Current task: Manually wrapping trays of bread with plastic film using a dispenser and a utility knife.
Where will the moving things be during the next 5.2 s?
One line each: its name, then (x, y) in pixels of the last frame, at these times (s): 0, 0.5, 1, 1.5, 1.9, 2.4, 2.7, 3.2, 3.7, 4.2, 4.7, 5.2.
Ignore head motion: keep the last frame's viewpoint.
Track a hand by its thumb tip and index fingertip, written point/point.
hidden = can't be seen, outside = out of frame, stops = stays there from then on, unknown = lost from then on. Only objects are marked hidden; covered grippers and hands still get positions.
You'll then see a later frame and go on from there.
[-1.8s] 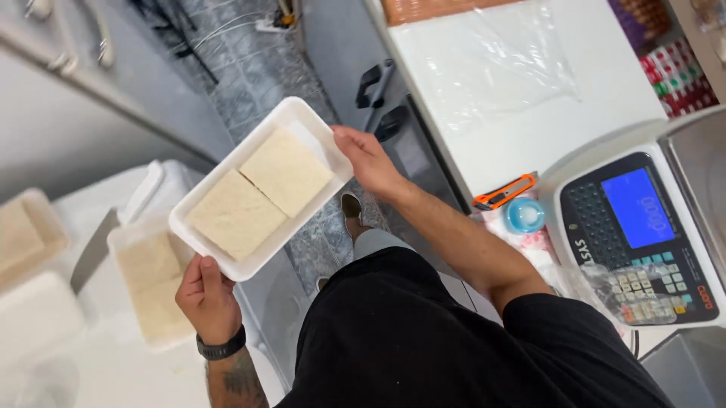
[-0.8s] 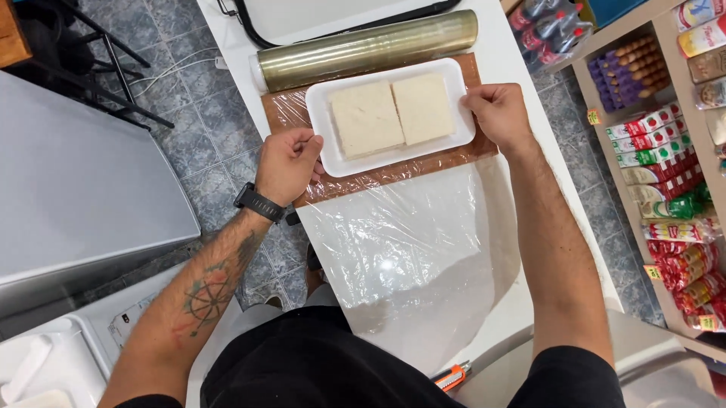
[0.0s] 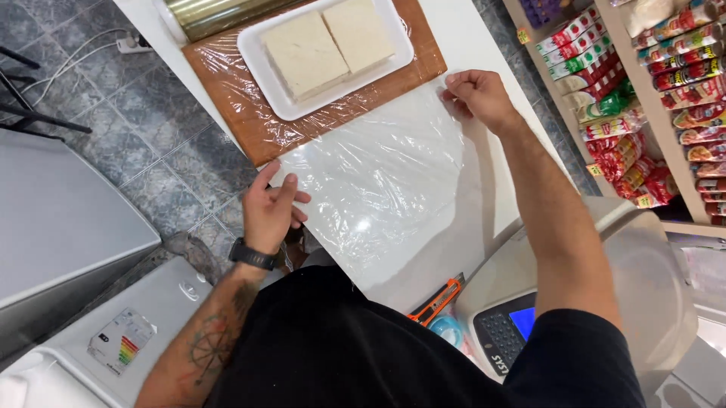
white foam tray with two stacks of bread: (326, 48) (326, 48) (326, 48) (326, 48) (326, 48) (333, 70) (339, 88) (342, 105) (345, 117) (357, 137) (372, 227) (366, 242)
sheet of clear plastic film: (374, 176) (381, 172) (417, 120) outside (317, 3) (327, 44) (333, 65) (341, 95) (340, 109) (350, 133) (365, 212) (361, 223)
left hand: (294, 176)/(280, 162) (364, 254)/(361, 266) (304, 180)/(338, 213) outside/(279, 12) (281, 27)/(279, 8) (294, 43)/(288, 38) (294, 69)/(292, 67) (282, 90)/(285, 85) (263, 118)/(281, 124) (268, 145)/(275, 149) (286, 227)/(295, 226) (287, 241)/(289, 225)
right hand: (447, 79)/(447, 88) (476, 160)/(486, 169) (583, 28)/(575, 78) outside outside outside (377, 20)/(365, 16) (401, 43)/(385, 60) (408, 57)/(399, 93) (417, 89)/(423, 121) (436, 187)/(429, 213) (428, 207)/(428, 216)

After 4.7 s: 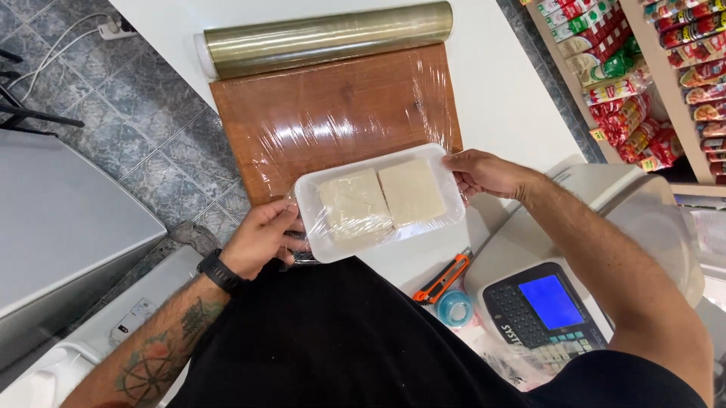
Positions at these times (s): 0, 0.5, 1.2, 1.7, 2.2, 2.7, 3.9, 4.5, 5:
white foam tray with two stacks of bread: (380, 202) (374, 217) (377, 132) (383, 152) stops
roll of plastic film: (326, 39) (326, 39) (326, 39) (326, 39) (326, 39) outside outside outside outside
sheet of clear plastic film: (372, 187) (368, 199) (366, 116) (377, 139) (381, 151) stops
left hand: (295, 207)/(304, 205) (296, 221)/(296, 205) (293, 141)/(295, 133) (304, 167)/(298, 146) (280, 152)/(274, 135) outside outside outside (341, 5)/outside
right hand: (443, 158)/(437, 185) (435, 178)/(435, 188) (433, 93)/(428, 104) (441, 112)/(449, 129) (508, 158)/(523, 143) (424, 284)/(437, 287) (397, 213)/(410, 210) (403, 189)/(411, 184) (418, 208)/(432, 206)

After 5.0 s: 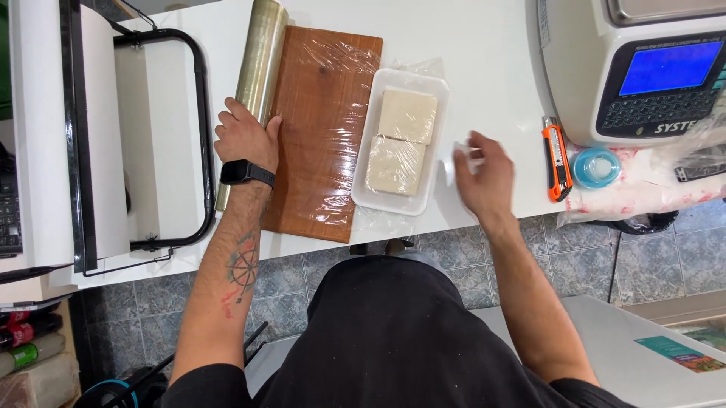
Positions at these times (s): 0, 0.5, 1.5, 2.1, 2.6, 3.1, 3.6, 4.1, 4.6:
white foam tray with two stacks of bread: (400, 141) (400, 141) (400, 141) (400, 141) (400, 141) (393, 139) (417, 146) (448, 201) (418, 293)
roll of plastic film: (252, 102) (256, 89) (250, 97) (259, 140) (248, 110) (247, 105) (250, 106) (252, 112) (231, 150)
sheet of clear plastic film: (397, 141) (397, 141) (397, 141) (397, 141) (397, 141) (400, 143) (424, 144) (459, 195) (429, 289)
orange utility knife: (556, 160) (539, 165) hidden (384, 284) (458, 193) stops
left hand: (279, 119)/(227, 101) (273, 115)/(224, 100) (272, 119)/(230, 99) (265, 116)/(243, 102) (265, 117)/(226, 97) (264, 120)/(225, 99) (267, 118)/(226, 98) (267, 117)/(226, 98) (292, 225)/(304, 203)
right hand: (465, 151)/(473, 136) (525, 178)/(542, 182) (365, 86)/(361, 95) (404, 309)/(418, 287) (434, 153)/(447, 157) (368, 135)/(397, 121) (389, 153)/(419, 132) (419, 213)/(458, 179) (397, 296)/(419, 275)

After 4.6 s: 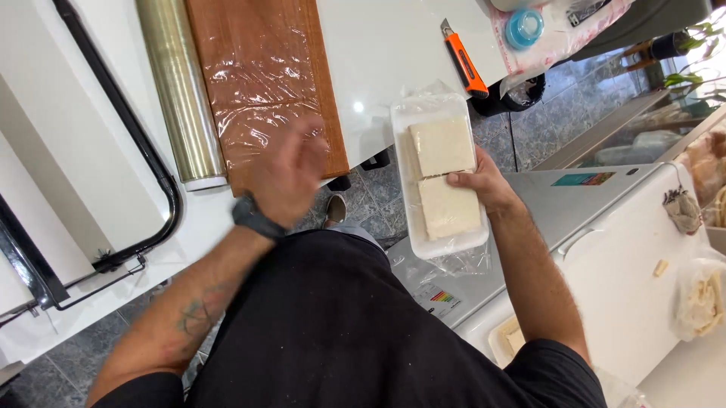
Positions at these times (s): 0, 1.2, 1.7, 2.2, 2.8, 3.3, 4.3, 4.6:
white foam tray with two stacks of bread: (440, 176) (421, 278) (427, 272) (428, 265) (424, 269) (433, 266) (494, 160) (496, 76)
sheet of clear plastic film: (440, 176) (410, 268) (418, 261) (419, 255) (424, 269) (433, 266) (499, 159) (498, 76)
left hand: (319, 137)/(315, 115) (364, 198)/(364, 210) (375, 189)/(370, 196) (367, 170)/(370, 183) (384, 204)/(385, 206) (376, 208)/(387, 209) (414, 109)/(437, 116) (403, 73)/(428, 65)
right hand: (437, 175)/(444, 151) (439, 229)/(415, 247) (434, 227)/(413, 231) (439, 217)/(414, 225) (436, 214)/(407, 218) (443, 211)/(435, 235) (496, 159)/(459, 133) (466, 211)/(455, 163)

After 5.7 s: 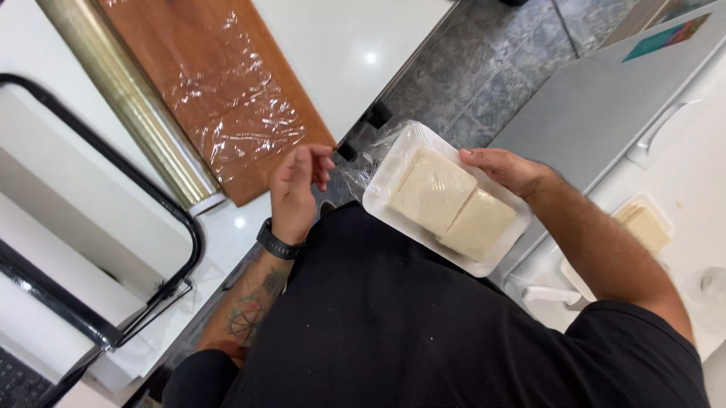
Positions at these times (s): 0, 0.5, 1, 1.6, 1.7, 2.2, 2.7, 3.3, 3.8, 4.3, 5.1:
white foam tray with two stacks of bread: (447, 201) (442, 217) (446, 215) (442, 212) (445, 212) (443, 213) (437, 212) (443, 212) (448, 212) (450, 224) (510, 204)
sheet of clear plastic film: (437, 195) (430, 211) (439, 208) (436, 204) (437, 204) (435, 204) (431, 204) (435, 205) (448, 212) (450, 224) (510, 204)
left hand: (304, 151)/(329, 150) (329, 162)/(330, 168) (364, 169)/(359, 175) (351, 138)/(349, 150) (350, 140)/(344, 151) (338, 145)/(330, 160) (353, 145)/(352, 164) (338, 123)/(343, 137) (383, 148)/(393, 153) (381, 162)/(389, 167) (473, 123)/(474, 157)
right hand: (461, 153)/(440, 179) (433, 168)/(415, 191) (435, 160)/(416, 186) (436, 153)/(416, 176) (436, 153)/(416, 177) (432, 156)/(415, 179) (428, 154)/(410, 172) (438, 156)/(415, 180) (445, 155)/(419, 182) (444, 159)/(420, 168) (493, 134)/(464, 142)

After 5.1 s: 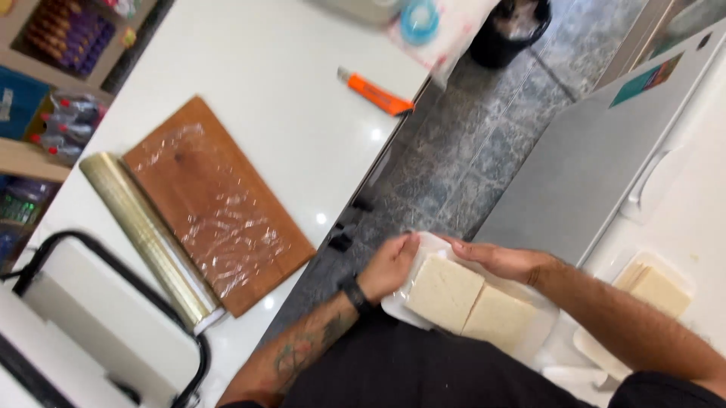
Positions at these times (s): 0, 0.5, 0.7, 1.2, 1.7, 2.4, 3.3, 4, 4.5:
white foam tray with two stacks of bread: (470, 301) (551, 174) (534, 39) outside outside hidden hidden hidden outside
sheet of clear plastic film: (470, 301) (551, 174) (534, 39) outside outside hidden hidden hidden outside
left hand: (420, 229)/(431, 256) (448, 130)/(469, 154) (437, 19)/(449, 12) outside outside (533, 63)/(527, 78) outside outside (533, 209)/(518, 215)
right hand: (436, 241)/(425, 239) (527, 122)/(504, 155) outside/(502, 36) outside outside outside (685, 193)/(642, 220) (571, 302)/(559, 302) (479, 185)/(463, 165)

